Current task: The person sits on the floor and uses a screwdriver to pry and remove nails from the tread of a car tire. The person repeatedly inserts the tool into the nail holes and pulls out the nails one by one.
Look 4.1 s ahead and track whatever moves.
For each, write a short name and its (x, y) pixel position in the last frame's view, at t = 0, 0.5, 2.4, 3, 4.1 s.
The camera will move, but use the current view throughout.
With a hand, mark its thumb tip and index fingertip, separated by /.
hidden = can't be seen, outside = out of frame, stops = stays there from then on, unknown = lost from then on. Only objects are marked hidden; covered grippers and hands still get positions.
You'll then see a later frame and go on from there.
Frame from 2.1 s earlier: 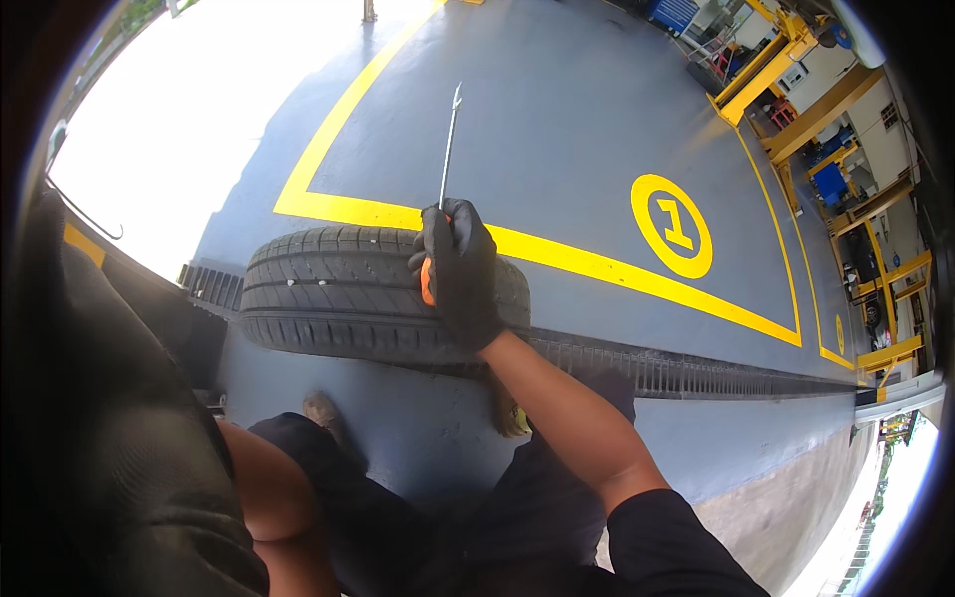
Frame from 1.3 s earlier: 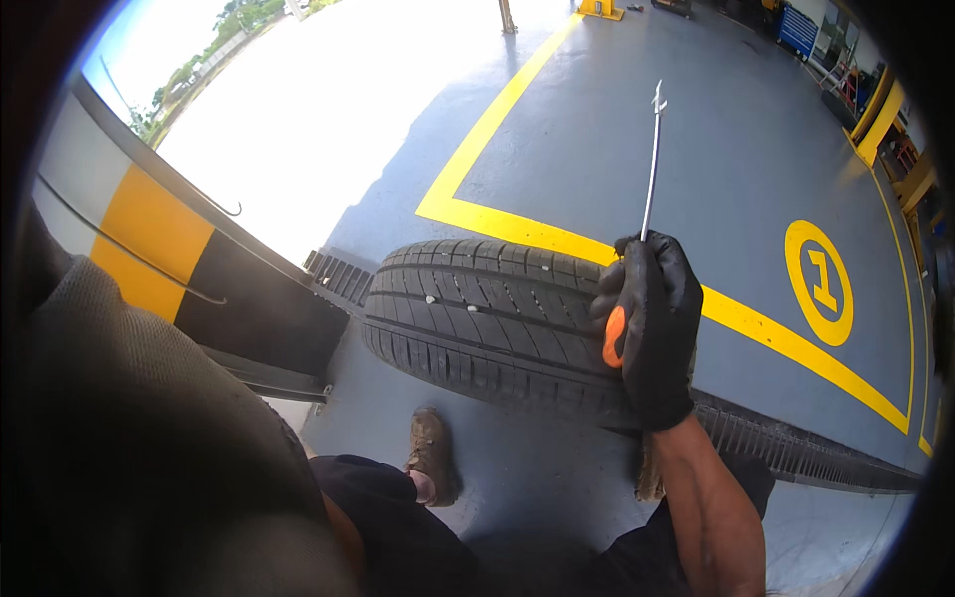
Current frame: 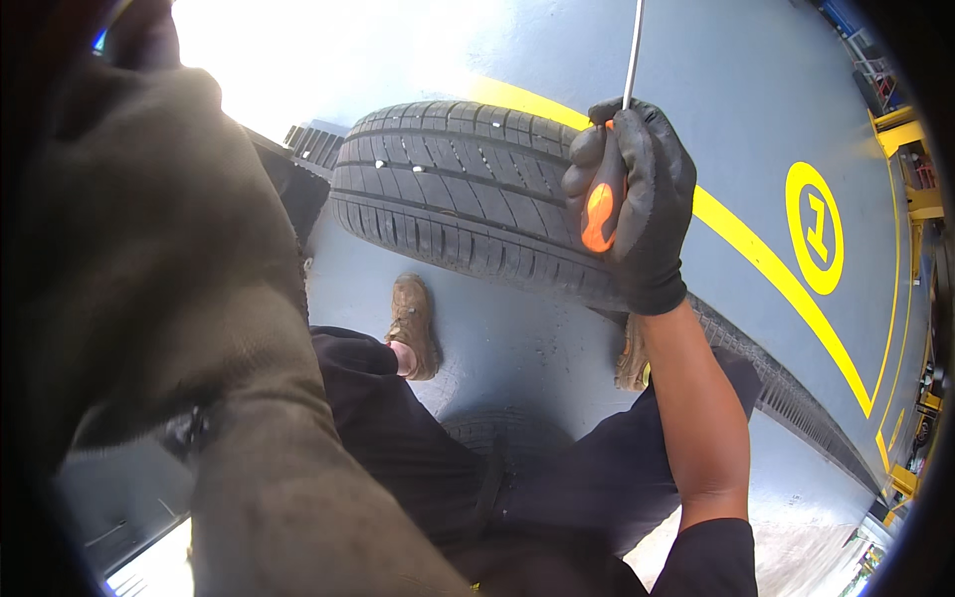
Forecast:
orange-handled screwdriver tool: (625, 107) (617, 169) (627, 281) stops
black car tire: (485, 194) (493, 211) (533, 182) stops
small pale nail or pebble: hidden (566, 227) (566, 227) (566, 227) (576, 168)
left hand: (291, 108)/outside (498, 123)/(499, 116) (540, 120)/(559, 94) (535, 120)/(550, 91) (525, 108)/(547, 84)
right hand: (630, 110)/(597, 114) (627, 178)/(590, 169) (627, 295)/(625, 292) (628, 294)/(623, 296) (628, 285)/(618, 297)

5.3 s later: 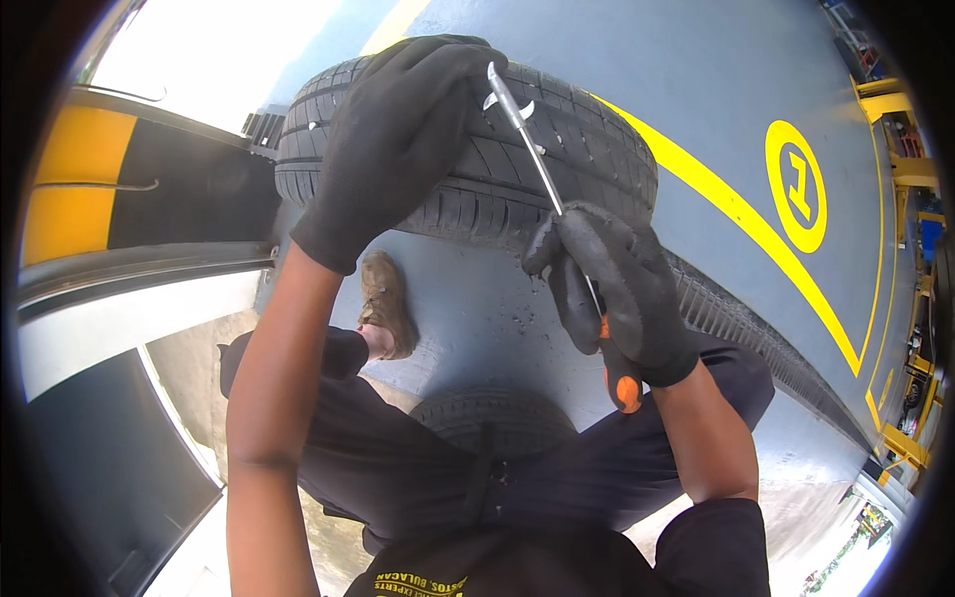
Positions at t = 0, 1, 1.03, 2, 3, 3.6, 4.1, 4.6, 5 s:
orange-handled screwdriver tool: (571, 239) (620, 218) (620, 218) (624, 212) (619, 203) (616, 208) stops
black car tire: (470, 158) (479, 173) (478, 175) (483, 170) (441, 148) (444, 153) (444, 154) (442, 153) (457, 149)
small pale nail or pebble: (539, 149) (539, 149) (539, 149) (518, 77) (611, 142) (617, 161) (617, 160) (620, 173) (606, 178)
left hand: (460, 87)/(493, 66) (475, 127)/(522, 123) (476, 131)/(524, 129) (489, 68)/(512, 62) (587, 162)/(612, 116) (586, 170)/(615, 141) (590, 165)/(621, 143) (586, 186)/(601, 147) (580, 167)/(599, 162)
right hand: (580, 214)/(540, 253) (619, 171)/(585, 200) (620, 171)/(584, 202) (631, 157)/(594, 201) (630, 160)/(597, 191) (619, 186)/(605, 180) (615, 188)/(601, 177) (618, 182)/(601, 176) (620, 178)/(593, 193)

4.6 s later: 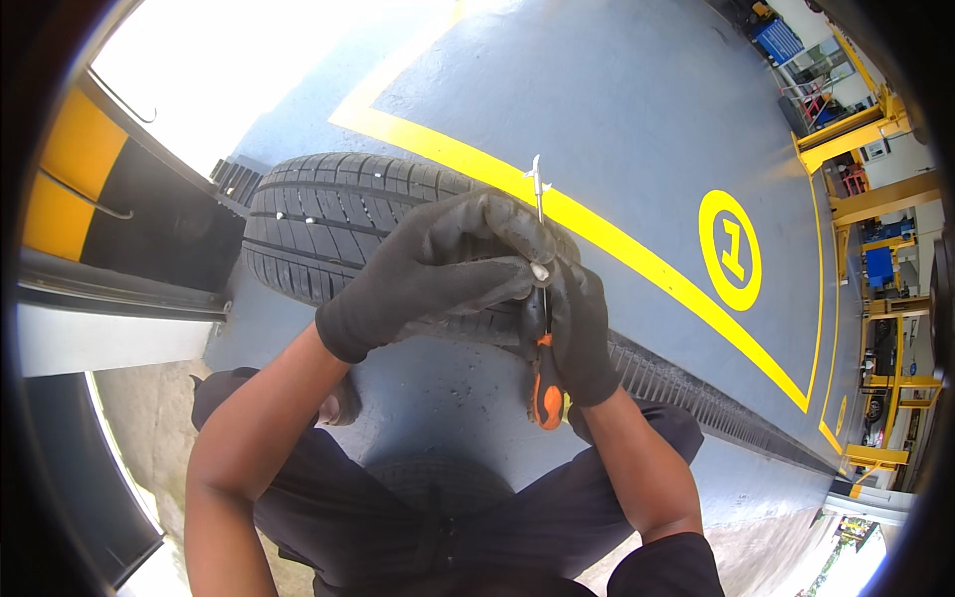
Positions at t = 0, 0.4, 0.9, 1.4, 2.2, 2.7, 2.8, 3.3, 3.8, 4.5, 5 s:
orange-handled screwdriver tool: (543, 293) (538, 291) (520, 292) (523, 283) (520, 269) stops
black car tire: (397, 240) (411, 239) (422, 243) (431, 239) (439, 235) stops
left hand: (514, 281)/(528, 249) (509, 266)/(526, 261) (499, 288)/(488, 292) (522, 333)/(521, 310) (513, 282)/(508, 271) (494, 243)/(497, 232) (486, 229)/(491, 220) (495, 227)/(498, 216) (494, 227)/(507, 219) (503, 226)/(502, 233) (496, 231)/(482, 254)
right hand: (546, 271)/(532, 265) (546, 269)/(523, 280) (518, 265)/(499, 268) (524, 255)/(506, 266) (523, 246)/(503, 254) (518, 255)/(503, 259) (518, 252)/(503, 256) (516, 248)/(501, 254) (513, 251)/(500, 257) (519, 250)/(504, 262) (523, 255)/(508, 262)

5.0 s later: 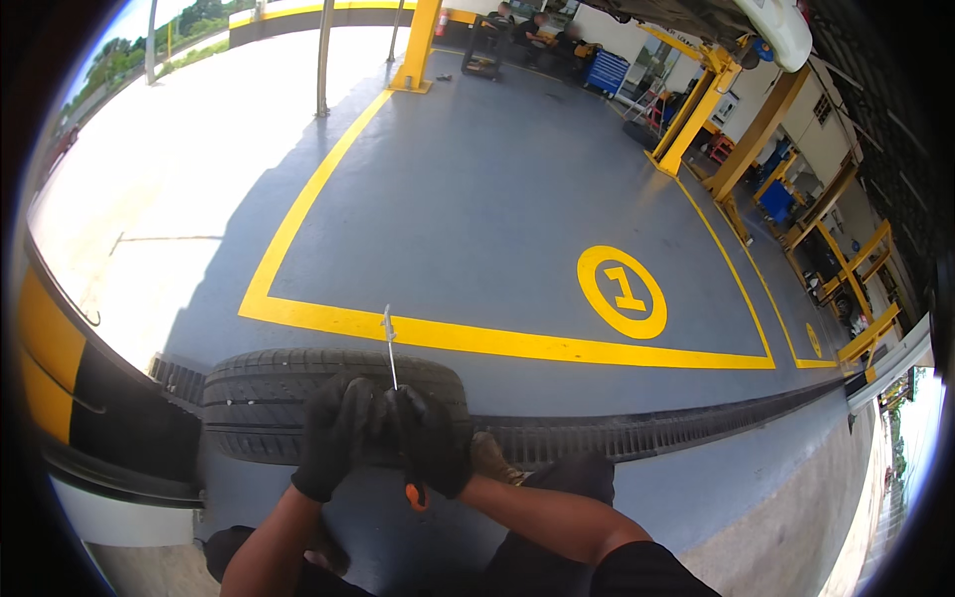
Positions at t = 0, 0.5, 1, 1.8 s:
small pale nail or pebble: hidden (372, 403) (379, 398) (391, 392)
left hand: (365, 390)/(363, 408) (379, 404)/(368, 399) (372, 401)/(376, 402) (380, 401)/(383, 389)

